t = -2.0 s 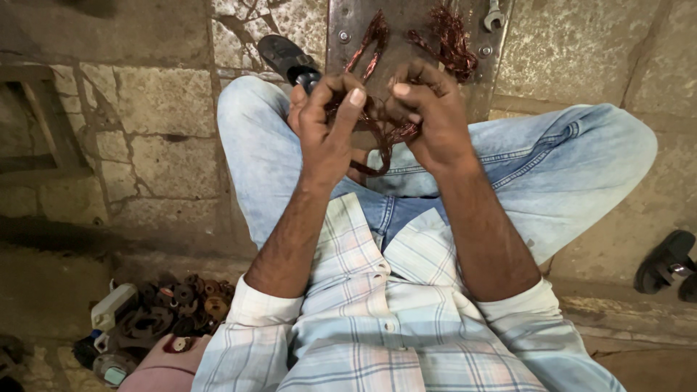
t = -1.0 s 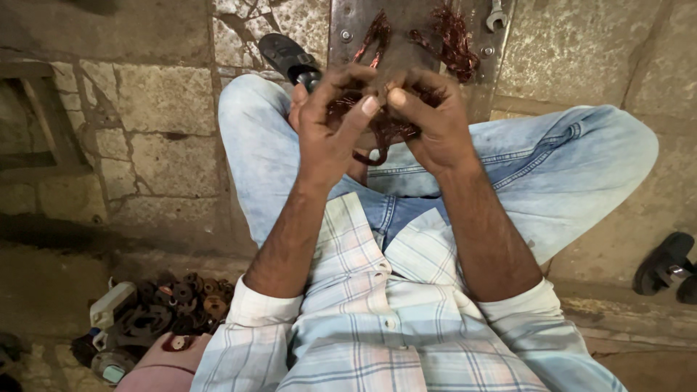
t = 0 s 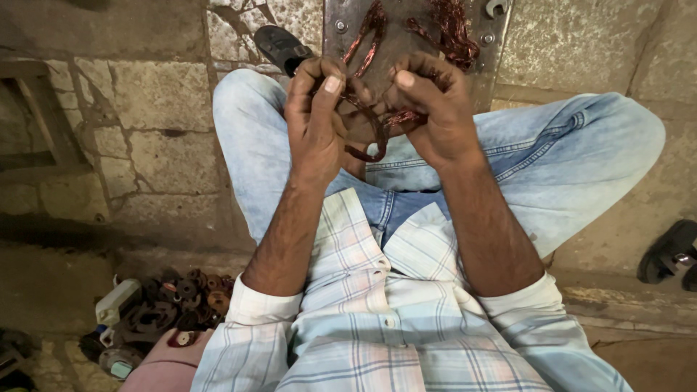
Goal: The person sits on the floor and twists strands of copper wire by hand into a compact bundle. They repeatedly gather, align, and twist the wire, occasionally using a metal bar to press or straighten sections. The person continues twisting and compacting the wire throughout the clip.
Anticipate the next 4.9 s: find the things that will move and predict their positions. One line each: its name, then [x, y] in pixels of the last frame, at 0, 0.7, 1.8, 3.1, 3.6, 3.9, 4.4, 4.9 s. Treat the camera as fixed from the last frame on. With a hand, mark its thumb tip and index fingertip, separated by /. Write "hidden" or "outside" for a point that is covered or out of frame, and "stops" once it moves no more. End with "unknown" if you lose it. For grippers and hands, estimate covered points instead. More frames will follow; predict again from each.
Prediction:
left hand: [333, 79]/[341, 78] [335, 74]/[345, 74] [370, 91]/[356, 68] [381, 99]/[359, 61] [366, 88]/[347, 79] [364, 90]/[350, 76] [356, 88]/[356, 83] [354, 87]/[356, 83]
right hand: [402, 78]/[398, 73] [396, 92]/[396, 74] [393, 90]/[398, 76] [388, 81]/[394, 73] [378, 109]/[383, 93] [386, 94]/[393, 82] [377, 99]/[382, 83] [385, 86]/[390, 74]

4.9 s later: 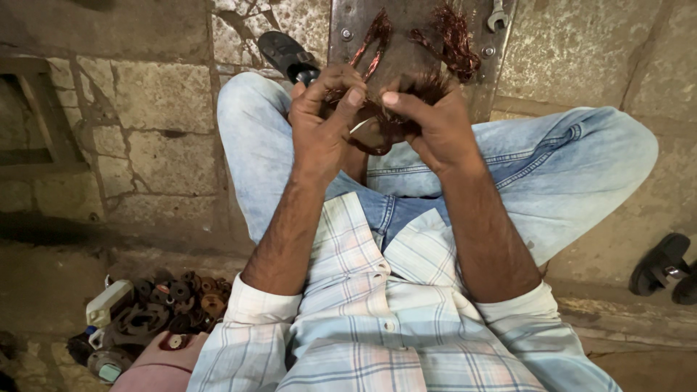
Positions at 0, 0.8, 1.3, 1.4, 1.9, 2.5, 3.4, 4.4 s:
looped copper wire bundle: [384, 127] [384, 130] [388, 124] [387, 123] [384, 118] [385, 122] [387, 131] [377, 142]
right hand: [389, 95]/[394, 83] [380, 108]/[384, 92] [392, 93]/[398, 85] [397, 81]/[402, 81] [397, 83]/[403, 75] [389, 104]/[392, 102] [405, 102]/[405, 102] [391, 119]/[394, 113]

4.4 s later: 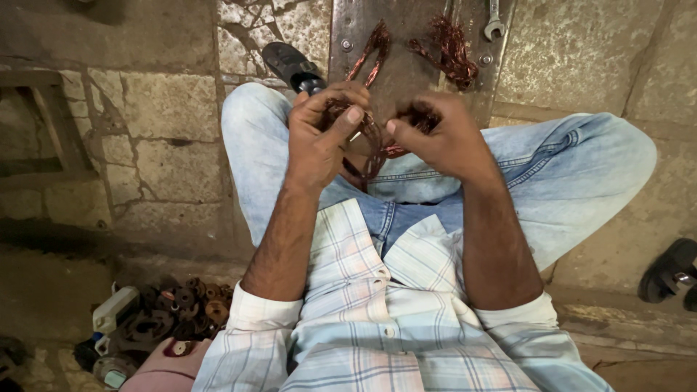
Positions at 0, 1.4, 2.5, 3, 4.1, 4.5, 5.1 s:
looped copper wire bundle: [377, 149] [370, 146] [358, 120] [381, 144] [379, 143] [377, 143] [373, 138]
left hand: [359, 112]/[360, 104] [355, 112]/[354, 103] [375, 124]/[358, 81] [376, 120]/[354, 84] [374, 117]/[350, 88] [368, 111]/[350, 89] [364, 108]/[347, 87]
right hand: [390, 127]/[393, 121] [380, 135]/[383, 128] [383, 131]/[387, 124] [390, 124]/[391, 120] [396, 99]/[394, 106] [396, 118]/[393, 112] [397, 119]/[396, 110]

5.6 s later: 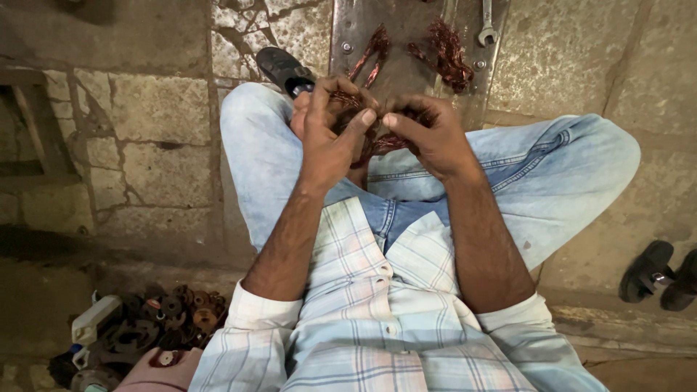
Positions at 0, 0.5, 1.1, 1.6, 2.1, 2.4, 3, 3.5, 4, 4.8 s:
looped copper wire bundle: [377, 143] [373, 138] [372, 136] [356, 135] [338, 113] [385, 142] [385, 145] [386, 146] [386, 142] [389, 148]
left hand: [371, 113]/[355, 90] [362, 107]/[341, 88] [366, 109]/[344, 90] [352, 104]/[330, 89] [353, 113]/[326, 96] [363, 113]/[341, 94] [370, 114]/[349, 96] [370, 115]/[348, 96] [370, 115]/[361, 93] [371, 114]/[364, 106]
right hand: [392, 122]/[389, 112] [388, 125]/[394, 115] [393, 118]/[392, 105] [371, 130]/[369, 123] [351, 162]/[352, 147] [399, 108]/[403, 93] [400, 106]/[400, 101] [398, 109]/[396, 95] [406, 103]/[399, 107] [387, 121]/[391, 116]

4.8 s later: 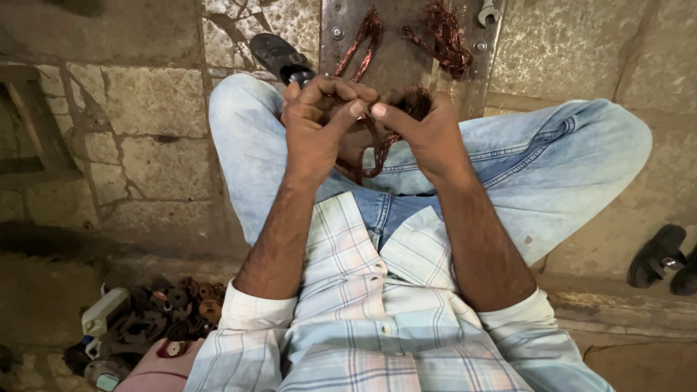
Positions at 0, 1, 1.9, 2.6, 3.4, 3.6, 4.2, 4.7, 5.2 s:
left hand: [361, 105]/[353, 97] [360, 109]/[357, 95] [359, 106]/[356, 95] [353, 104]/[354, 95] [360, 107]/[356, 96] [361, 106]/[357, 90] [352, 96]/[352, 92] [350, 93]/[348, 90] [348, 92]/[346, 85]
right hand: [378, 112]/[383, 105] [376, 116]/[380, 112] [386, 106]/[387, 99] [383, 105]/[383, 95] [388, 99]/[394, 92] [385, 106]/[389, 97] [404, 91]/[403, 81] [402, 91]/[399, 82] [400, 92]/[395, 87]

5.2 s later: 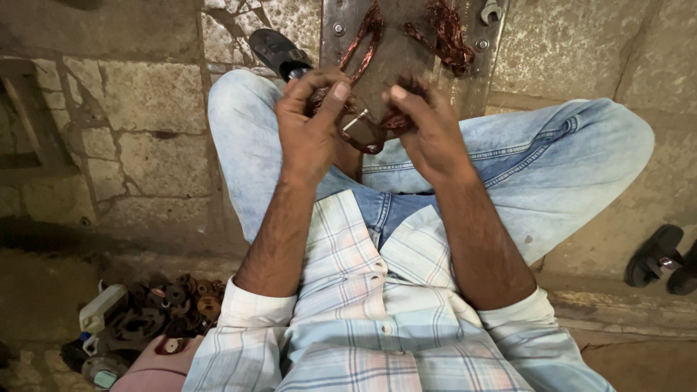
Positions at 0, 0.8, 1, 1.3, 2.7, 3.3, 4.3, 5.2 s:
left hand: [346, 90]/[344, 83] [362, 101]/[358, 87] [356, 100]/[349, 82] [357, 101]/[348, 83] [361, 103]/[358, 89] [359, 103]/[357, 90] [360, 103]/[357, 87] [354, 96]/[347, 81]
right hand: [399, 89]/[394, 85] [397, 92]/[398, 80] [387, 101]/[391, 88] [378, 109]/[389, 92] [388, 104]/[394, 77] [381, 112]/[383, 94] [390, 102]/[392, 86] [389, 99]/[385, 86]

